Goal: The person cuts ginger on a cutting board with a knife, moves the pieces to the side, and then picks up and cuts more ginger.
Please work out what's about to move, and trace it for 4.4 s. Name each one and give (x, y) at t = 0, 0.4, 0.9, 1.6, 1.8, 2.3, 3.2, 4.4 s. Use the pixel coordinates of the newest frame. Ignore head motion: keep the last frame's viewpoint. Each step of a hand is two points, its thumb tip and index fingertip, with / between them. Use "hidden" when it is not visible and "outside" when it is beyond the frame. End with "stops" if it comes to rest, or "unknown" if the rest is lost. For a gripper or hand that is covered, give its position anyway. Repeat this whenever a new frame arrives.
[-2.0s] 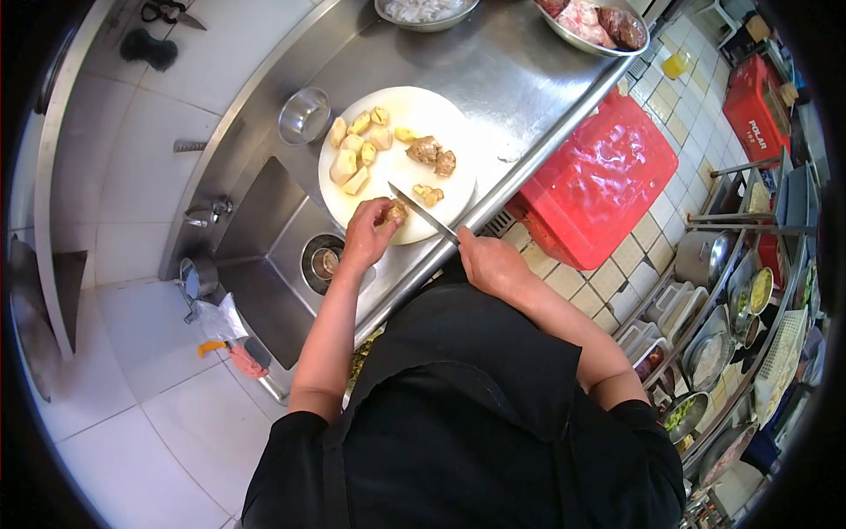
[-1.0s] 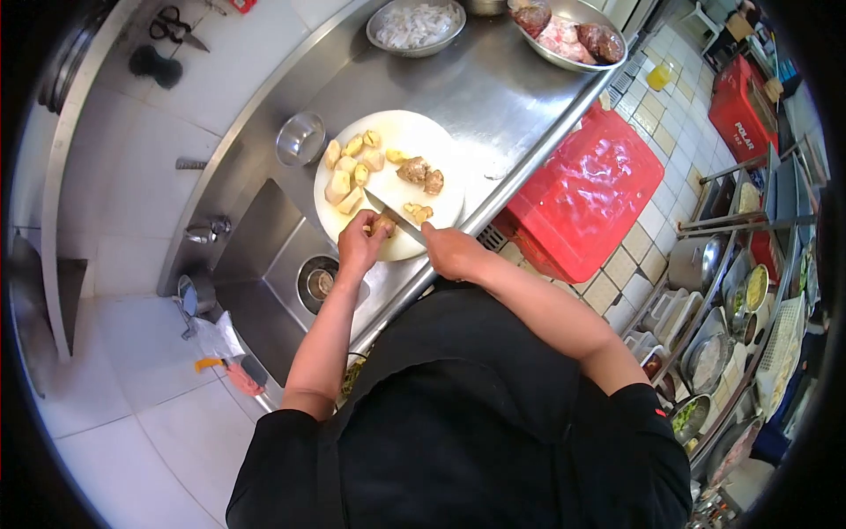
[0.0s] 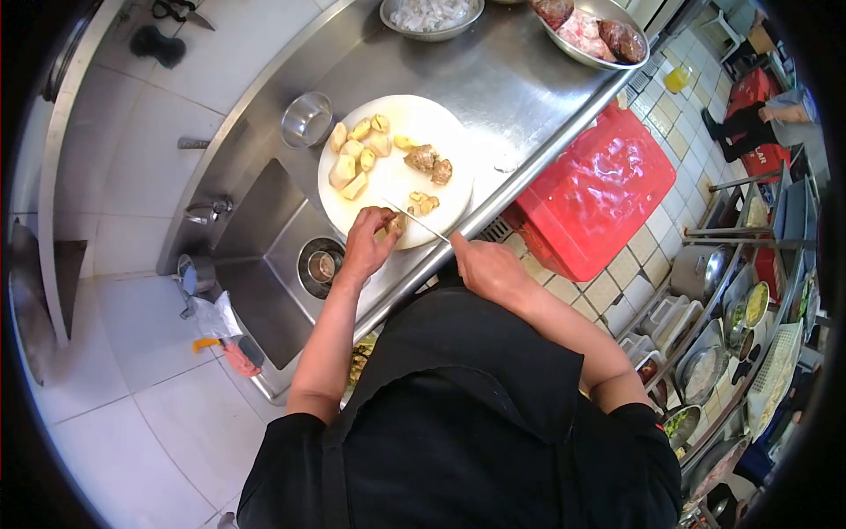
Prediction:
steel cleaver: (420, 222) (418, 221) (406, 208) (422, 217) (426, 220) (441, 221) (443, 224) (447, 227)
small trimmed ginger piece: (395, 226) (397, 222) (391, 224) (387, 219) (388, 214) stops
left hand: (398, 229)/(391, 210) (399, 226)/(394, 207) (391, 231)/(388, 212) (388, 219)/(378, 211) (390, 212)/(379, 206) (387, 206)/(378, 202) stops
right hand: (462, 254)/(465, 246) (461, 251)/(458, 240) (445, 236)/(445, 230) (454, 241)/(459, 235) (460, 245)/(464, 236) (478, 248)/(479, 241) (478, 253)/(482, 246) (477, 255)/(485, 246)

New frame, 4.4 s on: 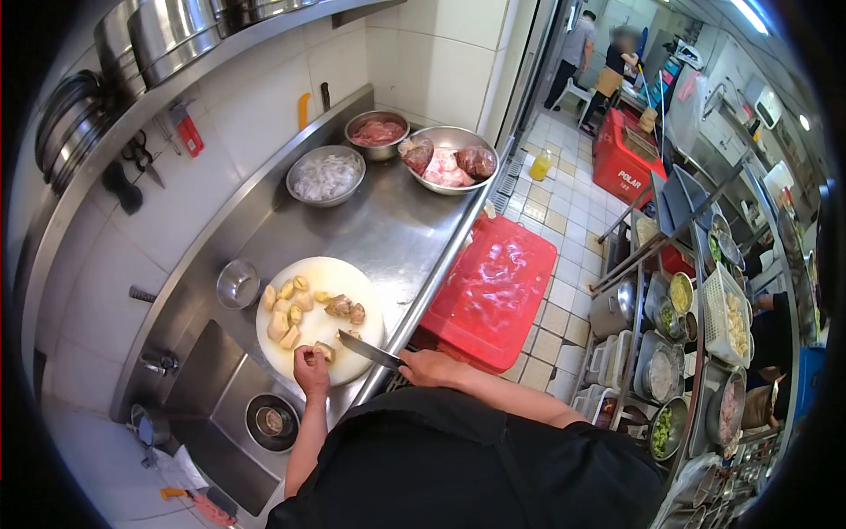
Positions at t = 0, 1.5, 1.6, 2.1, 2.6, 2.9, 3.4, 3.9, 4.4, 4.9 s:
steel cleaver: (371, 352) (348, 359) (348, 359) (344, 349) (348, 354) (346, 355) (344, 352) (343, 345) (356, 352) (353, 358)
small trimmed ginger piece: (322, 352) (330, 367) (328, 367) (335, 358) (333, 361) (333, 361) (333, 360) (336, 360) (338, 364) (337, 367)
left hand: (317, 347)/(312, 347) (336, 361)/(326, 351) (337, 360)/(327, 351) stops
right hand: (401, 366)/(406, 359) (396, 372)/(386, 362) (396, 370)/(387, 363) (382, 359)/(377, 354) (389, 365)/(382, 356) (391, 367)/(383, 359) (385, 363)/(380, 358) (370, 359)/(368, 350) (389, 363)/(384, 357) (400, 369)/(392, 363)

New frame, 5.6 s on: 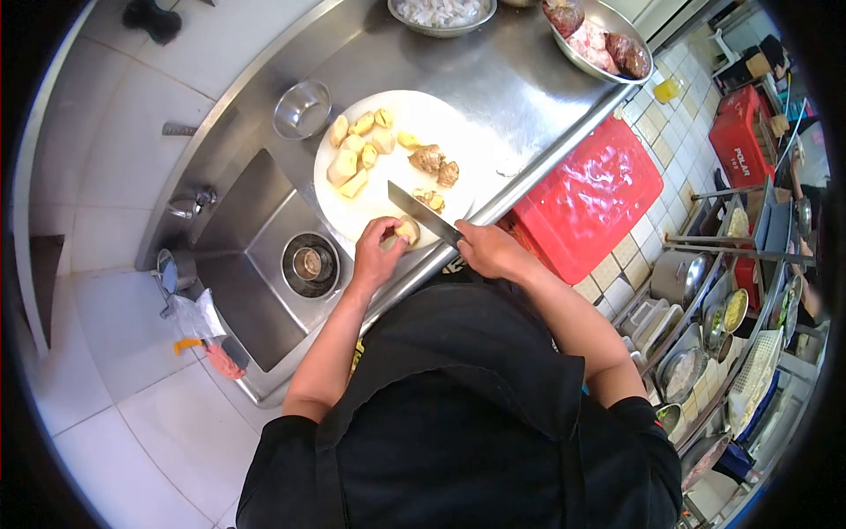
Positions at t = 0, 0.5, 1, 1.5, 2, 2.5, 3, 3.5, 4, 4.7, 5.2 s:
steel cleaver: (427, 216) (431, 229) (429, 221) (423, 224) (423, 232) (406, 216) (414, 227) (417, 225) (428, 238) (423, 234) (416, 228)
small trimmed ginger piece: (407, 231) (405, 232) (407, 229) (401, 235) (401, 236) (398, 239) (390, 231) (397, 229) stops
left hand: (405, 235)/(398, 220) (404, 234)/(398, 218) (407, 232)/(402, 212) (401, 242)/(393, 226) (404, 237)/(393, 222) (402, 247)/(387, 236) (393, 233)/(382, 219) (390, 228)/(383, 231) (405, 238)/(393, 221) (405, 229)/(395, 220) (406, 229)/(395, 222)
right hand: (463, 239)/(460, 225) (476, 255)/(474, 246) (468, 250)/(468, 239) (464, 253)/(464, 243) (468, 259)/(464, 247) (442, 244)/(444, 233) (448, 252)/(451, 241) (452, 254)/(455, 243) (470, 266)/(467, 253) (469, 265)/(465, 251) (459, 255)/(458, 247)

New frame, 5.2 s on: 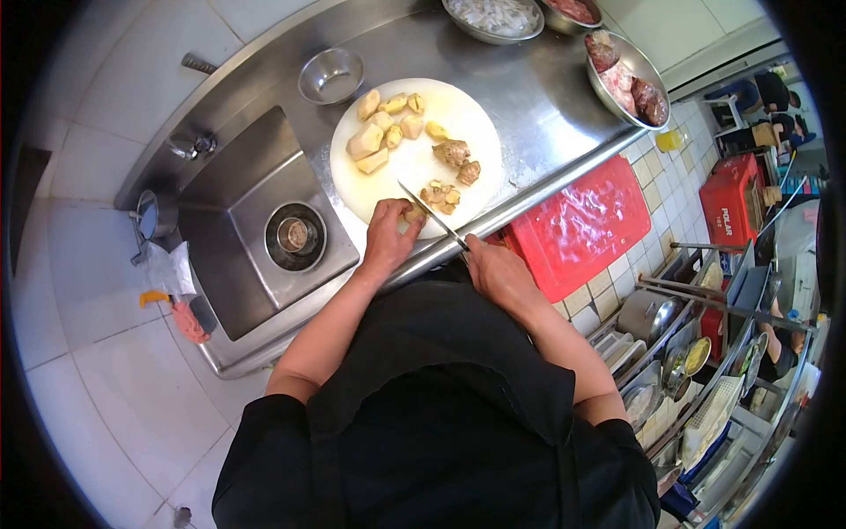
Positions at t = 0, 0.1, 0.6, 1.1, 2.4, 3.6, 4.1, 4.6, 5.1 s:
steel cleaver: (435, 217) (432, 214) (424, 199) (426, 196) (434, 215) (422, 213) (438, 223) (433, 216) (458, 222)
small trimmed ginger piece: (414, 214) (414, 215) (411, 213) (407, 216) (410, 221) (400, 227) (402, 219) (402, 220) (370, 168)
left hand: (420, 217)/(409, 207) (421, 216)/(409, 206) (420, 216)/(409, 204) (410, 223)/(404, 208) (416, 223)/(410, 209) (403, 234)/(404, 212) (409, 227)/(404, 210) (408, 230)/(399, 213) (377, 180)/(364, 158)
right hand: (473, 251)/(471, 243) (469, 248)/(468, 241) (451, 230)/(452, 219) (448, 223)/(448, 213) (471, 256)/(468, 243) (459, 250)/(457, 235) (478, 263)/(472, 247) (468, 253)/(464, 238) (488, 262)/(487, 249)

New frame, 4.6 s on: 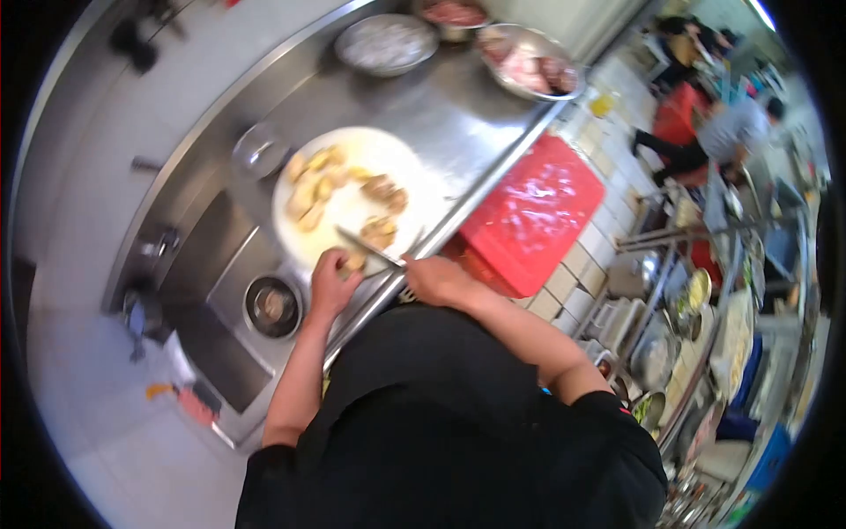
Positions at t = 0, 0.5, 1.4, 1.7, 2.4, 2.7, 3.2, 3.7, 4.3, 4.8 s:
steel cleaver: (373, 249) (392, 246) (426, 256) (421, 255) (459, 247) (442, 249) (428, 251) (402, 241) (347, 327) (323, 360)
small trimmed ginger piece: (353, 262) (310, 223) (316, 179) (318, 166) stops
pile of ginger peelings: (379, 231) (379, 231) (385, 231) (387, 231) (385, 226) (384, 226) (375, 238) (376, 235) (307, 318) hidden
left hand: (357, 268)/(344, 255) (316, 231)/(300, 216) (418, 250)/(414, 241) (387, 235)/(384, 225) (411, 237)/(388, 209) (395, 228)/(386, 216) (389, 237)/(371, 214) (389, 227)/(365, 208) (303, 305)/(293, 308) (279, 442)/(275, 461)
right hand: (413, 272)/(408, 260) (429, 273)/(427, 262) (446, 283)/(443, 258) (449, 283)/(450, 264) (484, 284)/(483, 274) (467, 278)/(463, 281) (451, 272)/(452, 281) (422, 259)/(425, 264) (362, 318)/(369, 313) (352, 344)/(354, 338)

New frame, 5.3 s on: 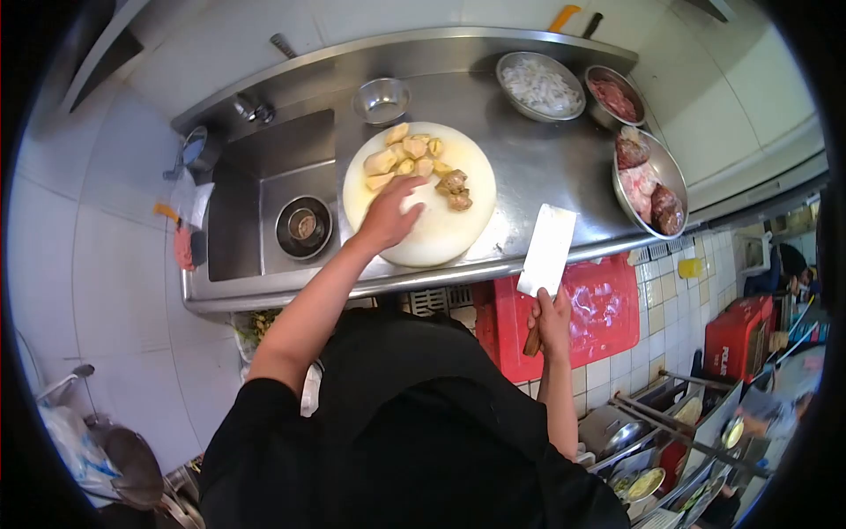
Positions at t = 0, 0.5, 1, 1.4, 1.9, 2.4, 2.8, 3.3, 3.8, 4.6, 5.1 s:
steel cleaver: (547, 253) (523, 306) (448, 254) (425, 251) (425, 241) (424, 231) (429, 237) (411, 244) (411, 222) (413, 255) (400, 256)
large unpeeled ginger knob: (451, 183) (434, 205) (406, 228) (406, 227) (407, 228) (411, 227) (398, 233) (396, 236) stops
left hand: (419, 204)/(424, 177) (430, 216)/(441, 188) (409, 240)/(406, 213) (411, 237)/(410, 212) (413, 239)/(414, 215) (413, 239)/(415, 214) (392, 241)/(405, 221) (393, 241)/(404, 219) (391, 242)/(406, 221) (375, 235)/(392, 226) (390, 243)/(395, 225)
right hand: (539, 286)/(536, 286) (518, 339)/(514, 337) (460, 300)/(466, 292) (438, 298)/(444, 290) (432, 291)/(439, 285) (433, 278)/(437, 270) (430, 287)/(439, 278) (419, 300)/(424, 285) (417, 276)/(421, 264) (413, 300)/(421, 295) (408, 306)/(417, 297)

